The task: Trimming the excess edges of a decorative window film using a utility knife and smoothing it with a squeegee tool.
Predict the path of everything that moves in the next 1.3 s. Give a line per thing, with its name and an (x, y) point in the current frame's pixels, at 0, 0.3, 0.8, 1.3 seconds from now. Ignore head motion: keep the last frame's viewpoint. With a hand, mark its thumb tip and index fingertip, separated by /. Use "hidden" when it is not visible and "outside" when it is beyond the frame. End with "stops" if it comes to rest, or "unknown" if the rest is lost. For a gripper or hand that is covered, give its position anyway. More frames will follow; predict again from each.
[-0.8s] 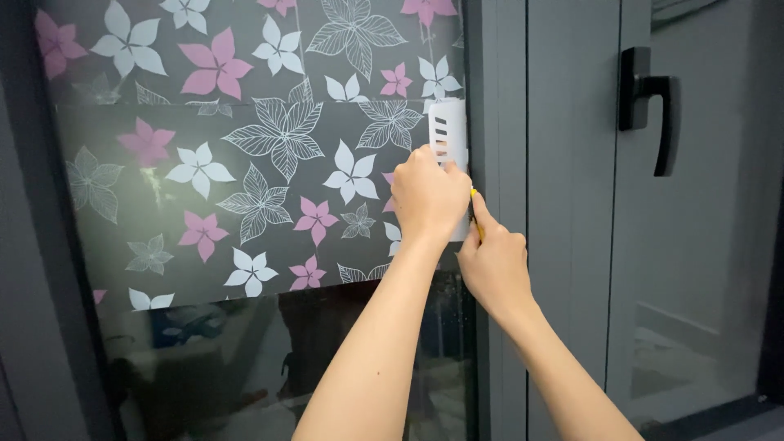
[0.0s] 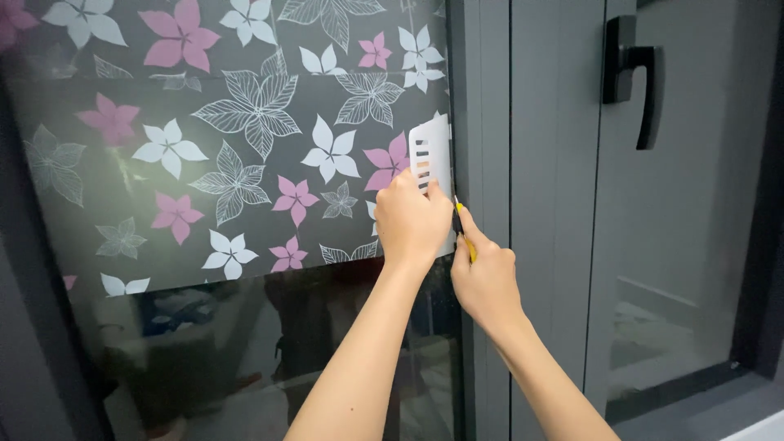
white plastic squeegee: (435, 175) (435, 190) (438, 213) (441, 236)
yellow utility knife: (466, 233) (465, 245) (465, 271) (470, 297)
left hand: (429, 186)/(417, 181) (429, 199)/(417, 192) (435, 223)/(422, 214) (443, 257)/(429, 247)
right hand: (465, 245)/(462, 214) (465, 255)/(462, 225) (468, 284)/(464, 252) (471, 309)/(466, 272)

